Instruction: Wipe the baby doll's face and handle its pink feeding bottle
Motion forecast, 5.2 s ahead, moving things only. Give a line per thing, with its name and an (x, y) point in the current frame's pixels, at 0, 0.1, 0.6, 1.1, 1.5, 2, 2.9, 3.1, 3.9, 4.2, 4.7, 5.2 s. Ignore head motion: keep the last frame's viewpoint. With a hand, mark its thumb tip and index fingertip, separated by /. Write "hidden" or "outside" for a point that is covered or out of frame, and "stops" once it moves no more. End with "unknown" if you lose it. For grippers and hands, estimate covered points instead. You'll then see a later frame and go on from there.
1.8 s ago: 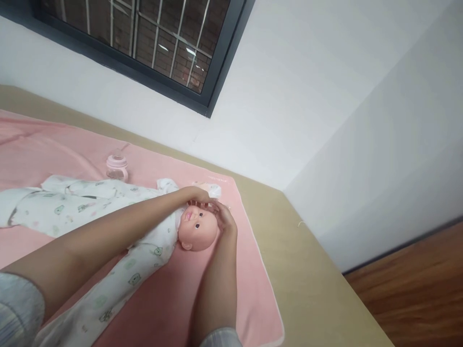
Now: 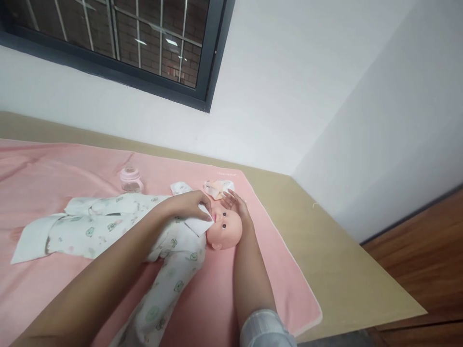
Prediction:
white wipe: (201, 221) (201, 220) (202, 219) (207, 214) (208, 214) (211, 219) (206, 219) (206, 220) (206, 212) (207, 212) (210, 211) (213, 214)
left hand: (211, 221)/(211, 220) (211, 222)/(210, 220) (207, 216)/(207, 215) (209, 210)/(211, 212) (212, 208)/(213, 211) (213, 214)/(219, 218) (211, 216)/(213, 218) (210, 219)/(213, 220) (206, 211)/(211, 208) (208, 209)/(213, 206) (212, 207)/(216, 204) (214, 211)/(219, 207)

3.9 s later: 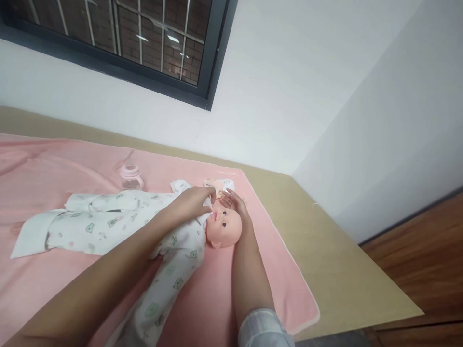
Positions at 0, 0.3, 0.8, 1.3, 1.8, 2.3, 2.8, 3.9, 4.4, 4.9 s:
white wipe: (205, 210) (207, 210) (210, 209) (213, 212) (209, 207) (204, 198) (232, 180) (218, 182) stops
left hand: (206, 209)/(211, 206) (208, 207)/(213, 204) (212, 206)/(216, 202) (214, 209)/(219, 206) (211, 203)/(216, 199) (209, 191)/(208, 185) (188, 165)/(184, 164) (136, 149)/(135, 152) (139, 172)/(123, 157) (139, 183)/(132, 174)
right hand: (230, 193)/(228, 190) (230, 193)/(228, 190) (230, 193)/(228, 190) (230, 193)/(228, 190) (230, 193)/(228, 191) (222, 196)/(213, 196) (235, 184)/(233, 184) (228, 188)/(227, 183) (248, 192)/(244, 189) (241, 204)/(248, 194)

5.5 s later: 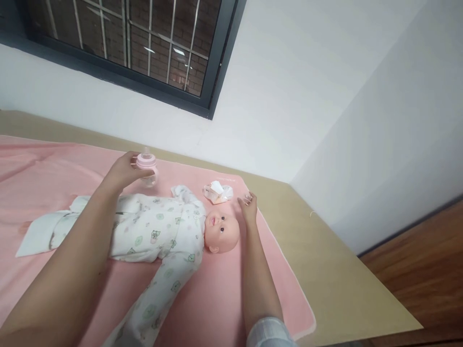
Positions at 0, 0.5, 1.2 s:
pink feeding bottle: (146, 169) (203, 187) (209, 188)
clear bottle cap: (246, 200) (232, 173) (218, 180)
left hand: (156, 171)/(145, 158) (204, 197)/(207, 174) (211, 201)/(209, 170)
right hand: (239, 199)/(250, 192) (221, 180)/(236, 159) (203, 193)/(222, 162)

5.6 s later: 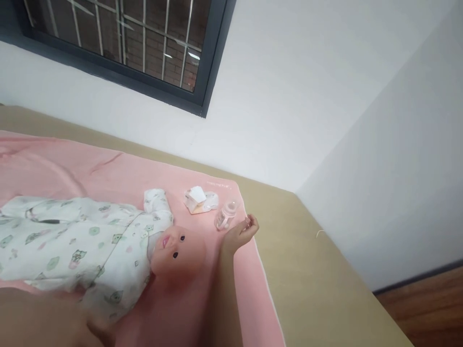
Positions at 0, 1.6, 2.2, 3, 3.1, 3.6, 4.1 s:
pink feeding bottle: (226, 217) (224, 205) (127, 201) (88, 179) (88, 180) (85, 184) (49, 193)
clear bottle cap: (231, 207) (241, 198) (147, 188) (223, 220) (222, 223) stops
right hand: (249, 222)/(249, 216) (225, 200)/(252, 191) (122, 203)/(167, 172) (217, 224)/(230, 213) (216, 226)/(229, 215) (211, 227)/(228, 215) (214, 220)/(229, 215)

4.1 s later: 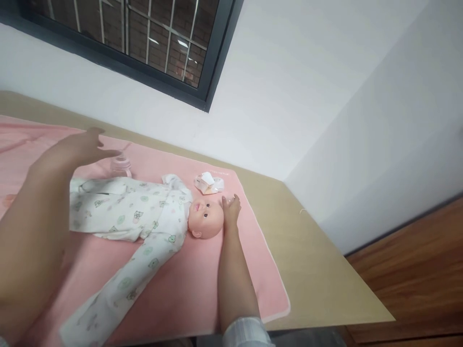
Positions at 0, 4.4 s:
pink feeding bottle: (121, 167) (153, 152)
left hand: (154, 152)/(158, 160) (162, 156)/(161, 141)
right hand: (225, 198)/(235, 195) (194, 207)/(192, 205)

